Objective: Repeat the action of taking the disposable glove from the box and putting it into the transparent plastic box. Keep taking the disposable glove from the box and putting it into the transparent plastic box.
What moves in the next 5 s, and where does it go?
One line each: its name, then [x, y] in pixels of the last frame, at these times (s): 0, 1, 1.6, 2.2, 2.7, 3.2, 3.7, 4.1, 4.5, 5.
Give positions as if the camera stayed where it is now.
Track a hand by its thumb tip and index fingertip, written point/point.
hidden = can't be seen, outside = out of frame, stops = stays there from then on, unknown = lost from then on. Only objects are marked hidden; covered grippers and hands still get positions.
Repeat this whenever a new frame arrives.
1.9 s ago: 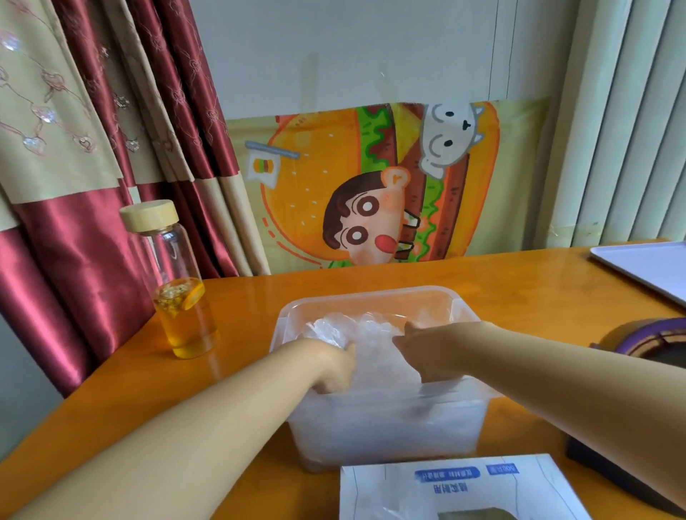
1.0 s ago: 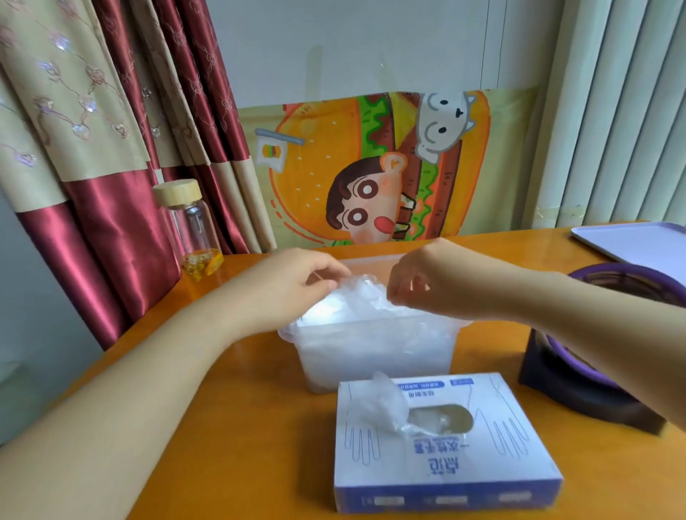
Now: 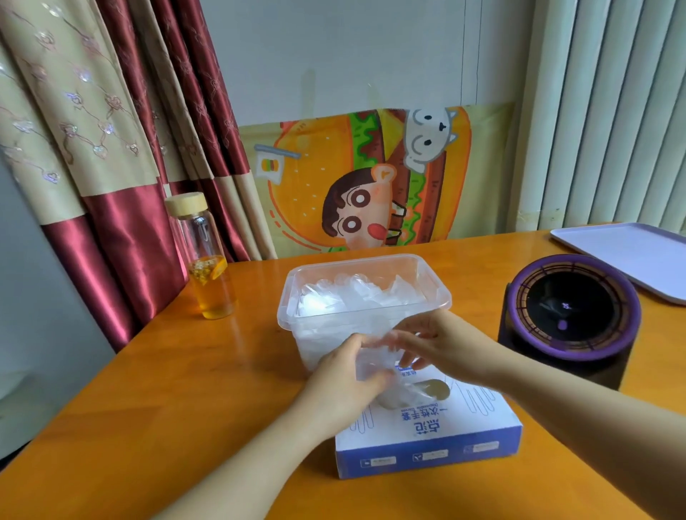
blue and white cardboard glove box: [427, 422] [427, 422] [417, 411] [411, 413] stops
clear disposable plastic glove: [388, 375] [403, 361] [443, 312] [394, 310] [348, 255] [341, 289] [367, 289] [363, 305] [359, 297] [359, 297]
left hand: [397, 361]/[390, 335] [409, 375]/[380, 310] [406, 394]/[383, 393] [403, 257]/[353, 174] [321, 238]/[306, 216] [290, 209]/[285, 187] [365, 300]/[369, 307] [337, 311]/[335, 309] [346, 301]/[343, 290] [383, 406]/[383, 361]
right hand: [383, 332]/[379, 343] [422, 332]/[408, 352] [479, 255]/[463, 264] [373, 235]/[365, 252] [385, 259]/[399, 261] [387, 285]/[387, 249] [372, 283]/[365, 264] [388, 327]/[380, 300] [374, 300]/[370, 283] [399, 390]/[396, 385]

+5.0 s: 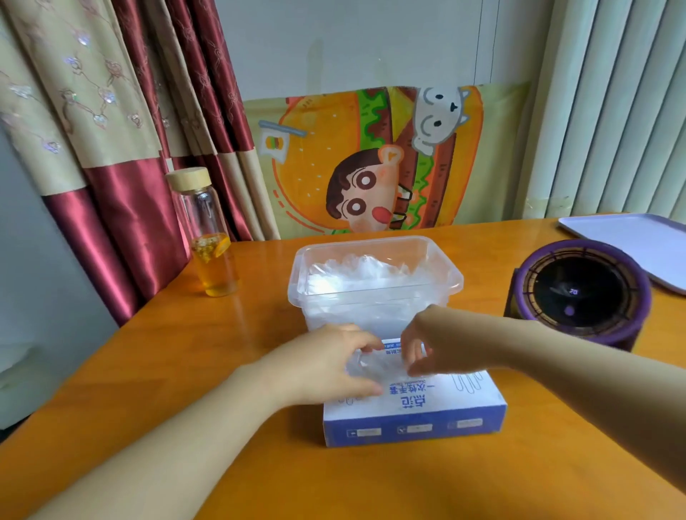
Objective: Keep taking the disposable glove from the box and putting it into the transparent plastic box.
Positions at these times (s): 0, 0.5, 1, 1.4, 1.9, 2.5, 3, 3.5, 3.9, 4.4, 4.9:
clear disposable plastic glove: [384, 367] [421, 298] [360, 308] [353, 274] [354, 267] [382, 280] [369, 287] [361, 289] [352, 280] hidden hidden
clear disposable plastic glove: hidden hidden [410, 371] [410, 371] [410, 371] [410, 371] [410, 371] [410, 371] [410, 371] [385, 345] [367, 339]
left hand: [386, 384]/[387, 341] [386, 386]/[388, 367] [391, 253]/[375, 245] [346, 223]/[355, 242] [328, 235]/[331, 247] [368, 306]/[374, 271] [346, 301]/[354, 288] [339, 304]/[332, 293] [385, 352]/[389, 327] [368, 296]/[367, 305] [375, 278]/[369, 302]
right hand: [402, 369]/[399, 365] [426, 213]/[418, 237] [396, 223]/[385, 240] [395, 246]/[408, 233] [418, 236]/[409, 210] [381, 239]/[365, 226] [402, 288]/[402, 292] [386, 299]/[385, 289] [392, 348]/[383, 335] [397, 403]/[385, 340] [378, 361]/[379, 330]

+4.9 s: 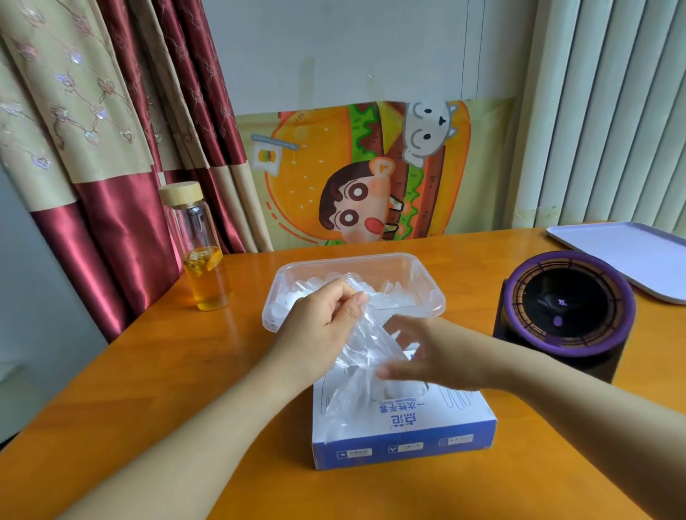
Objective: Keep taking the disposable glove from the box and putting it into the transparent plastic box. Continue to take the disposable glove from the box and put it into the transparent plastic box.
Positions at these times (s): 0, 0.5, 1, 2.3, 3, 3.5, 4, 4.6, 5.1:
blue and white cardboard glove box: [402, 414] [402, 414] [404, 411] [379, 391] stops
clear disposable plastic glove: [359, 354] [391, 349] [423, 323] [343, 272] [361, 299] [357, 306] [341, 294] hidden hidden
clear disposable plastic glove: hidden hidden hidden [353, 380] [353, 380] [353, 380] [353, 380] [354, 375] [350, 353]
left hand: [366, 292]/[360, 317] [391, 372]/[393, 335] [384, 383]/[401, 379] [332, 248]/[330, 236] [334, 316]/[354, 306] [321, 327]/[343, 298] [333, 280]/[348, 271] [368, 333]/[366, 341] [348, 283]/[350, 294]
right hand: [369, 376]/[370, 344] [398, 320]/[391, 341] [439, 232]/[425, 252] [371, 260]/[361, 259] [392, 311]/[367, 284] [387, 316]/[388, 315] [360, 283]/[353, 281] [376, 408]/[378, 374] [374, 337]/[376, 347]

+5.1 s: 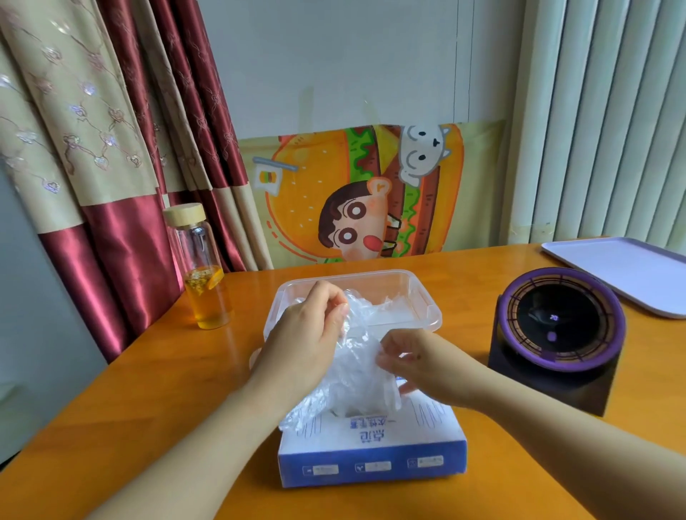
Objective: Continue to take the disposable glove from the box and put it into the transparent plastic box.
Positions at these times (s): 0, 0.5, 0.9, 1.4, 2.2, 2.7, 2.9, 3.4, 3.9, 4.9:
clear disposable plastic glove: [348, 370] [390, 321] [381, 287] [344, 274] [289, 230] [337, 300] [361, 310] [354, 321] [345, 310] hidden
clear disposable plastic glove: hidden hidden [314, 413] [314, 413] [314, 413] [314, 413] [314, 413] [314, 413] [314, 413] [323, 327]
left hand: [346, 301]/[348, 311] [379, 408]/[376, 390] [370, 324]/[354, 302] [310, 272]/[314, 256] [288, 224]/[268, 209] [240, 243]/[226, 206] [342, 304]/[360, 287] [319, 335]/[329, 330] [330, 297]/[342, 298] [296, 261]/[308, 293]
right hand: [372, 353]/[374, 364] [397, 313]/[390, 319] [377, 263]/[382, 268] [360, 252]/[372, 237] [347, 206]/[339, 227] [384, 290]/[370, 259] [388, 295]/[375, 259] [385, 329]/[390, 326] [354, 294]/[343, 281] [351, 396]/[351, 360]

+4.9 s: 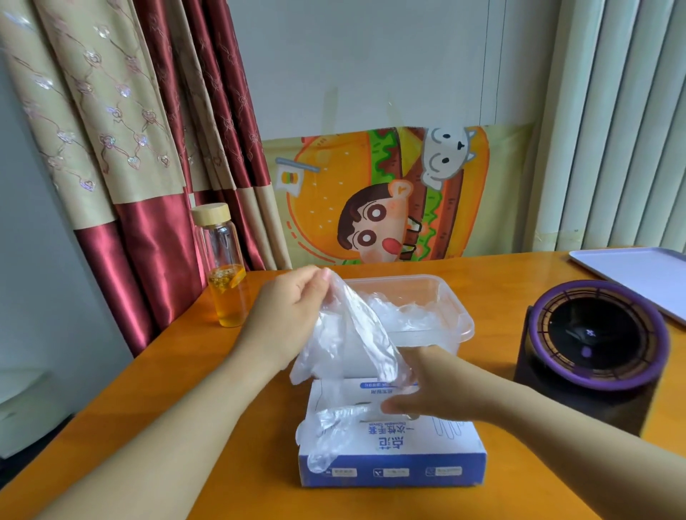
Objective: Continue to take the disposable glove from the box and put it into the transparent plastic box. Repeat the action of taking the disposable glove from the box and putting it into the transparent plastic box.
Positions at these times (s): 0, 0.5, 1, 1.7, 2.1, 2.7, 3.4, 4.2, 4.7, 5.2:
clear disposable plastic glove: [348, 332] [360, 305] [383, 312] [380, 320] [372, 317] hidden hidden hidden hidden hidden
clear disposable plastic glove: [332, 429] [332, 429] [332, 429] [332, 429] [332, 429] [352, 348] [365, 345] [443, 275] [417, 295] [339, 235]
left hand: [325, 266]/[336, 298] [328, 256]/[345, 280] [378, 325]/[378, 317] [370, 338]/[369, 320] [384, 423]/[371, 396] [335, 306]/[319, 333] [357, 322]/[357, 298] [397, 426]/[389, 447] [409, 340]/[369, 259] [318, 199]/[326, 198]
right hand: [375, 403]/[374, 366] [387, 269]/[404, 240] [403, 290]/[405, 269] [414, 334]/[411, 324] [397, 419]/[380, 371] [374, 376]/[374, 338] [401, 321]/[398, 331] [495, 256]/[473, 247] [446, 265]/[419, 246] [385, 233]/[383, 204]

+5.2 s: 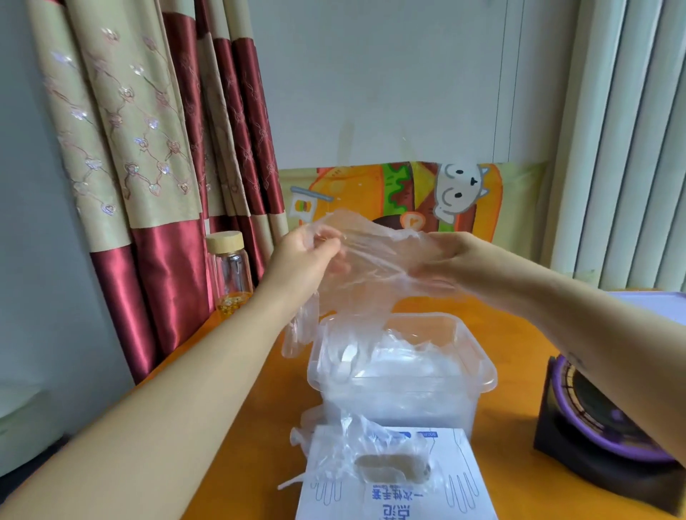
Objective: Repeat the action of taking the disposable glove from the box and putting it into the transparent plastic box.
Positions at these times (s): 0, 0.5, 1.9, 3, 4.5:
clear disposable plastic glove: [354, 273] [370, 326] [395, 366] hidden hidden
clear disposable plastic glove: [343, 448] [343, 448] [343, 448] [357, 380] [392, 363]
left hand: [336, 239]/[343, 239] [387, 266]/[385, 282] [370, 374]/[386, 351] [382, 315]/[403, 301] [364, 366]/[385, 360]
right hand: [403, 276]/[400, 245] [417, 303]/[397, 286] [422, 376]/[407, 348] [412, 350]/[405, 344] [415, 393]/[413, 368]

